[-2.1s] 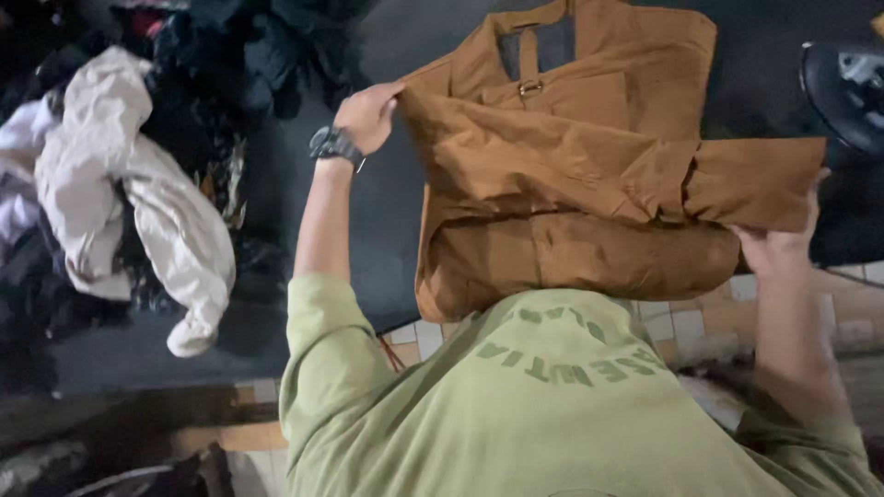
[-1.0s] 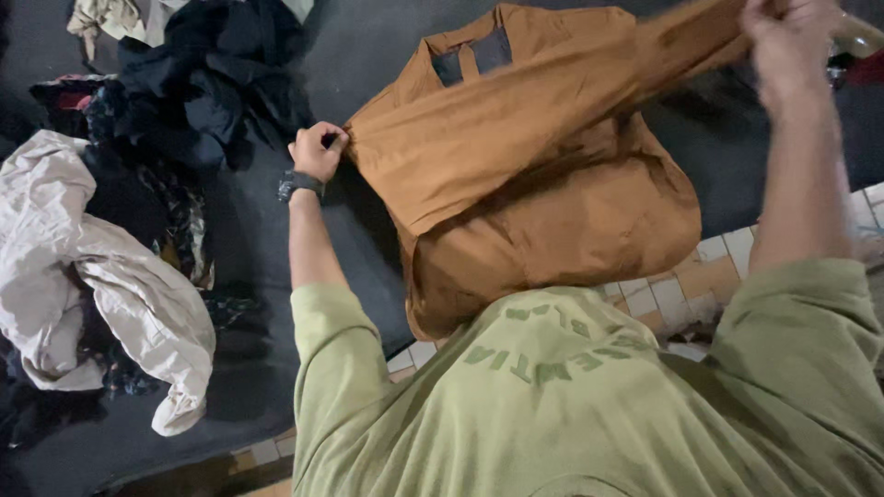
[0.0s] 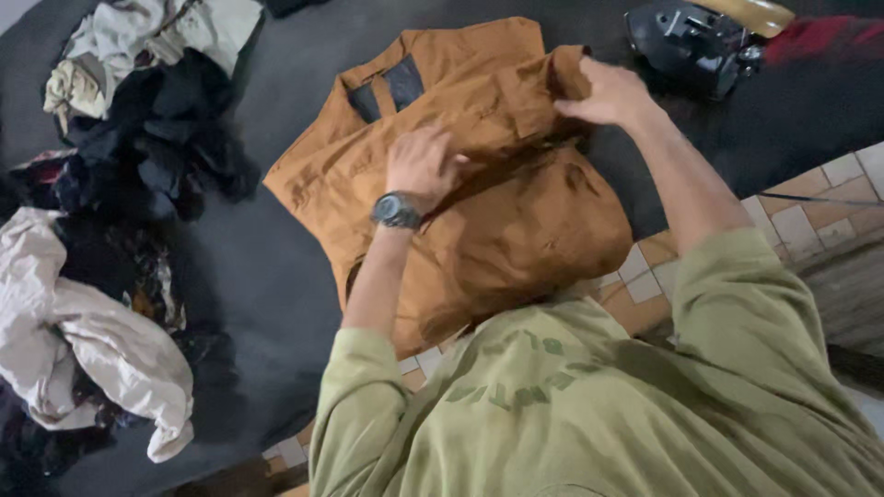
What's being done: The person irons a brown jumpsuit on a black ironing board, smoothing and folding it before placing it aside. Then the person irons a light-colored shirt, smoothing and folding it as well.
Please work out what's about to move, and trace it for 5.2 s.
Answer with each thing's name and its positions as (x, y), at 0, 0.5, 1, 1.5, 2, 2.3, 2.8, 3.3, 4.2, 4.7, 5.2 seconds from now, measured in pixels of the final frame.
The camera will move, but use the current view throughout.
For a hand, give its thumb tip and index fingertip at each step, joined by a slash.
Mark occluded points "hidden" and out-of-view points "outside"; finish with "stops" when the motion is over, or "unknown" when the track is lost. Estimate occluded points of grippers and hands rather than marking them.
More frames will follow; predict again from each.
brown jumpsuit: (463, 179) (457, 189) (457, 184) (465, 185) (459, 188) (467, 189) (471, 191) (478, 188) (467, 194) stops
steam iron with wooden handle: (702, 41) (702, 41) (702, 41) (702, 41) (704, 38) (657, 49) (510, 118) (455, 160) (327, 176) (357, 249) (409, 139)
left hand: (461, 166)/(444, 134) (516, 154)/(488, 108) (493, 140)/(485, 122) (524, 166)/(496, 114) (525, 164)/(501, 111) (426, 233)/(402, 188) (361, 279)/(343, 268) (289, 173)/(287, 162) (280, 169)/(285, 170) (365, 294)/(314, 296) (363, 297)/(310, 302)
right hand: (557, 110)/(582, 58) (556, 137)/(583, 65) (544, 157)/(560, 162) (534, 122)/(547, 102) (727, 41)/(759, 12) (659, 51)/(691, 31) (518, 104)/(534, 80) (485, 149)/(498, 132) (361, 160)/(353, 140) (386, 218)/(371, 210) (422, 117)/(408, 99)

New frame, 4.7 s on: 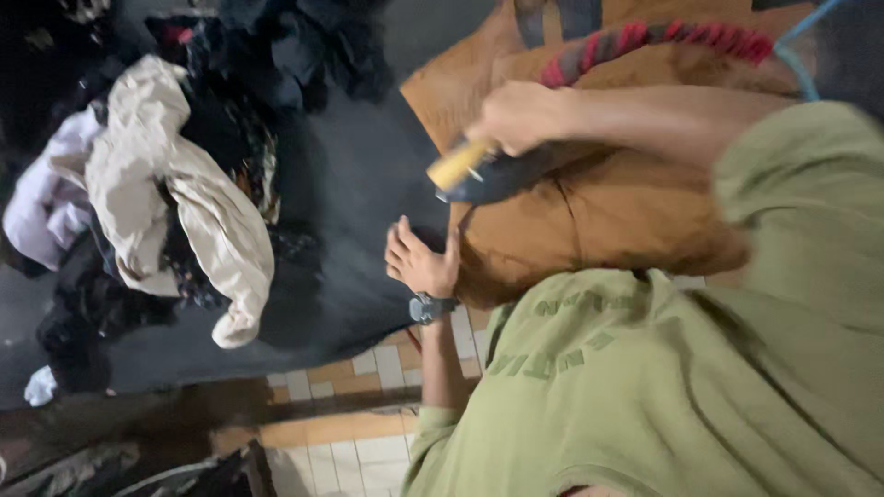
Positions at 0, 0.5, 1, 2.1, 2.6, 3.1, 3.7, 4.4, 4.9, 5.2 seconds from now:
brown jumpsuit: (594, 173) (594, 173) (594, 173) (594, 173) (589, 126) (584, 150) (592, 153) (597, 127) (591, 137) (591, 143)
steam iron with wooden handle: (490, 166) (569, 64) (623, 123) outside outside outside outside outside (809, 25) (578, 101)
left hand: (454, 227)/(402, 216) (446, 231)/(393, 222) (440, 229)/(392, 221) (446, 236)/(398, 209) (636, 93)/(617, 52) (460, 137)/(430, 97) (580, 49)/(558, 61) (525, 95)/(508, 81) (510, 149)/(498, 150) (506, 143)/(503, 145)
right hand: (502, 150)/(489, 139) (568, 52)/(559, 29) (646, 118)/(624, 96) outside (683, 96)/(704, 95) (611, 151)/(611, 145) (614, 157)/(614, 154) outside (797, 27)/(833, 1) (571, 90)/(580, 55)

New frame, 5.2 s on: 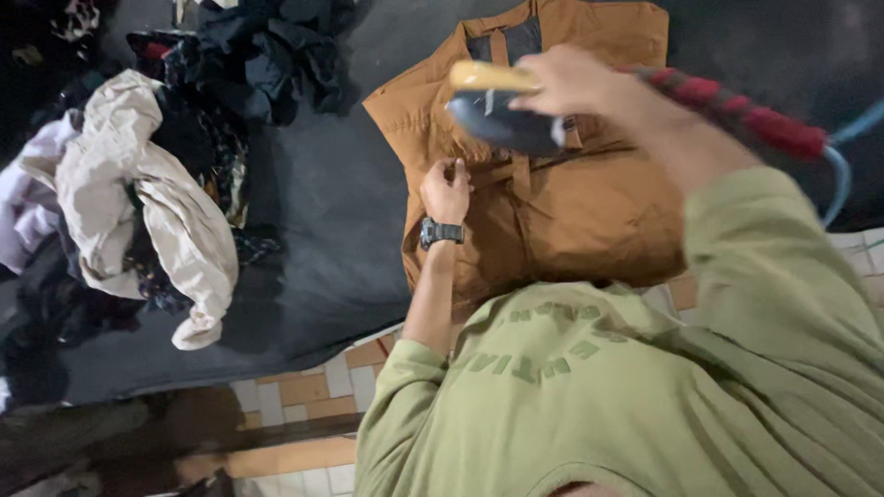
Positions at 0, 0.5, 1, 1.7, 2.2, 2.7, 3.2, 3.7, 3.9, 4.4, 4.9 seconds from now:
brown jumpsuit: (539, 159) (527, 165) (546, 176) (518, 204) (523, 220) (527, 191) (539, 193) (537, 186) (540, 197) (560, 189) (526, 185)
steam iron with wooden handle: (504, 110) (533, 149) (796, 123) hidden hidden (838, 95) stops
left hand: (460, 157)/(459, 159) (391, 200)/(386, 201) (415, 308)/(409, 301) (491, 335)/(473, 316) (512, 396)/(495, 375) (504, 440)/(496, 425) (513, 411)/(504, 405) (520, 422)/(516, 411) (517, 387)/(518, 388) (378, 134)/(437, 125) (385, 246)/(358, 242)
right hand: (515, 109)/(523, 78) (563, 150)/(564, 129) (835, 117)/outside (646, 309)/(663, 292) (632, 392)/(644, 360) (643, 411)/(660, 409) (618, 419)/(628, 409) (633, 379)/(644, 380) (657, 350)/(648, 362) (793, 89)/(765, 83) (702, 190)/(720, 168)

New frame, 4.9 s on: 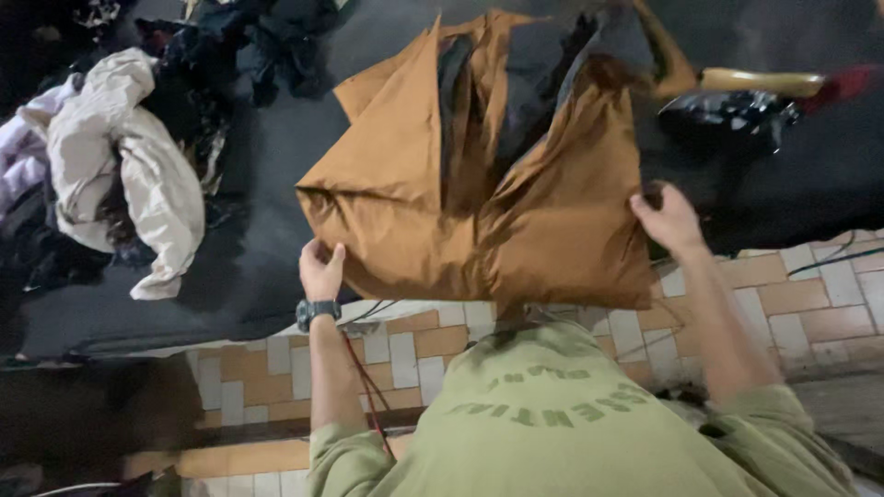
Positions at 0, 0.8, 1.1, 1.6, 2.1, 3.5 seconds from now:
brown jumpsuit: (483, 186) (478, 165) (481, 169) (485, 152) (488, 139) (488, 173)
left hand: (342, 225)/(317, 220) (317, 102)/(318, 113) (345, 109)/(351, 115) (346, 112)/(338, 95) (327, 79)/(300, 79) (354, 276)/(348, 279)
right hand: (629, 191)/(648, 174) (576, 46)/(607, 13) (608, 71)/(611, 81) (669, 35)/(645, 55) unknown

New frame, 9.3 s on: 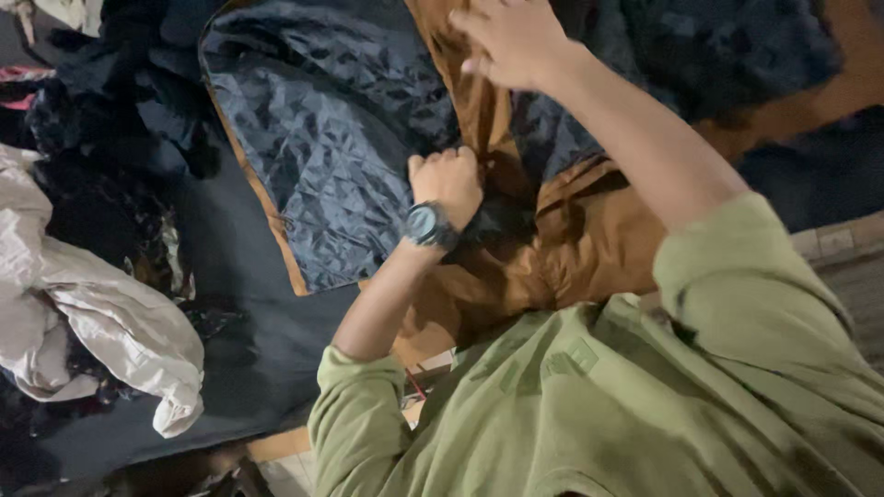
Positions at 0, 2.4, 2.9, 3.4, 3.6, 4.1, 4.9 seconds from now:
brown jumpsuit: (504, 166) (500, 112) (518, 177) (523, 203) (521, 199) (514, 196) (495, 154)
left hand: (465, 171)/(466, 168) (454, 37)/(445, 16) (377, 303)/(375, 306) (375, 332)/(378, 333) (370, 344)/(367, 336) (371, 351)/(365, 343) (527, 112)/(524, 121)
right hand: (471, 74)/(465, 24) outside (767, 198)/(769, 208) (737, 208)/(740, 212) (711, 228)/(717, 219) (711, 230)/(720, 213) (665, 48)/(674, 41)

